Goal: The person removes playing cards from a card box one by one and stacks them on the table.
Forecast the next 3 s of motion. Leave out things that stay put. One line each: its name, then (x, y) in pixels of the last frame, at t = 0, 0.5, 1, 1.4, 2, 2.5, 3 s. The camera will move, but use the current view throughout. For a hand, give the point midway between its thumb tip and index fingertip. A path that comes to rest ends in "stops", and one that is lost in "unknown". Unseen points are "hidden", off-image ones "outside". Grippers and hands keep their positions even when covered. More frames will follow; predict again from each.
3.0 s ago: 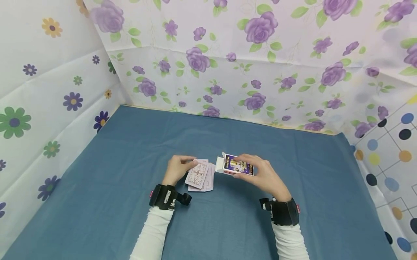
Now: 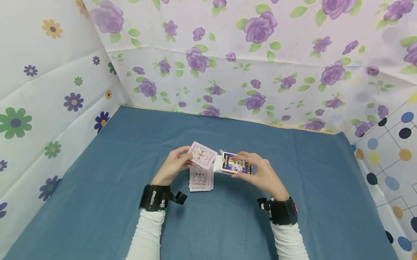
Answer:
purple and white card box: (236, 164) (237, 164) (238, 165) (238, 167) (237, 174) (234, 186) (231, 177)
pink-backed playing card: (202, 155) (197, 168) (198, 175) stops
left hand: (193, 151) (193, 156) (196, 160) (194, 161) (208, 157) (230, 170) (224, 166)
right hand: (230, 166) (231, 166) (232, 166) (232, 168) (231, 173) (229, 181) (231, 177)

